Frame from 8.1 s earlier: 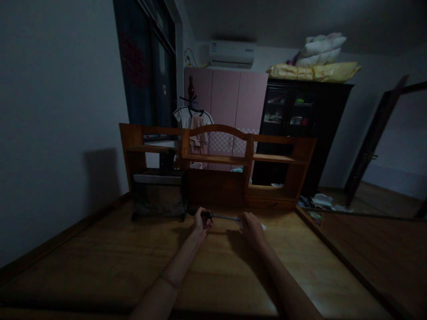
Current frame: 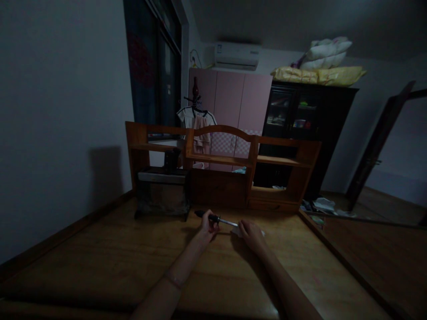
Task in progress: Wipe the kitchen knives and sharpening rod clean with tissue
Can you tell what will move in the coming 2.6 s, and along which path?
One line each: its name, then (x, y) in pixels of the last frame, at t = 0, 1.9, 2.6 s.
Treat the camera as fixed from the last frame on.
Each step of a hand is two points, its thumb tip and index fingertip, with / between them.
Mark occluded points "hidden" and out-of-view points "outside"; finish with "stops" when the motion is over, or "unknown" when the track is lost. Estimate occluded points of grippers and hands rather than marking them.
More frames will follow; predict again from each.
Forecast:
left hand: (214, 213)/(214, 219) (218, 213)/(221, 219) (217, 214)/(224, 217)

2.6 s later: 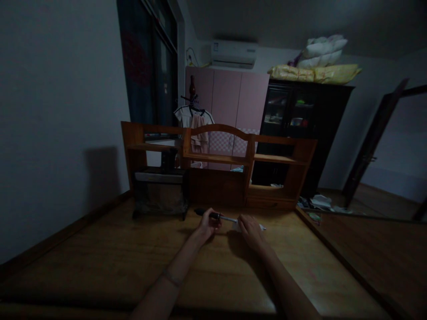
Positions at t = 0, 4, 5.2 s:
white tissue: (248, 226) (254, 225) (237, 212)
left hand: (215, 212)/(222, 215) (220, 211)/(227, 212) (228, 213)/(232, 213)

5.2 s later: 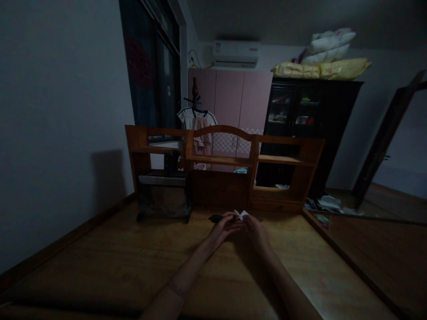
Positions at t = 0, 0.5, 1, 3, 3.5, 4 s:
slender black-handled knife: (235, 220) (227, 215) (221, 206) (219, 203) (217, 202) (215, 202)
white tissue: (242, 215) (240, 216) (236, 226) (236, 235) (234, 240) (235, 227)
left hand: (232, 217)/(236, 216) (233, 216)/(234, 211) (230, 214)/(231, 207) (230, 218)/(234, 213) unknown
right hand: (245, 223)/(242, 221) (248, 217)/(245, 216) (242, 225)/(239, 222) (238, 221)/(239, 234) (238, 219)/(235, 229) (242, 218)/(235, 220)

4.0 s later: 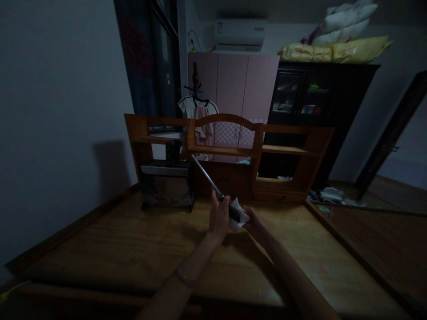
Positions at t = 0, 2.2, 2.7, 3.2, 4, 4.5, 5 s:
slender black-handled knife: (218, 192) (222, 193) (224, 202) (226, 207) (220, 206) (218, 206) (217, 205)
white tissue: (238, 216) (243, 213) (246, 219) (245, 215) (246, 211) (238, 211) (242, 213)
right hand: (245, 208)/(238, 210) (242, 211)/(238, 209) (250, 210)/(246, 216) (246, 207)/(243, 212) (250, 207)/(246, 212) (245, 218)/(236, 215) (249, 220)/(241, 217)

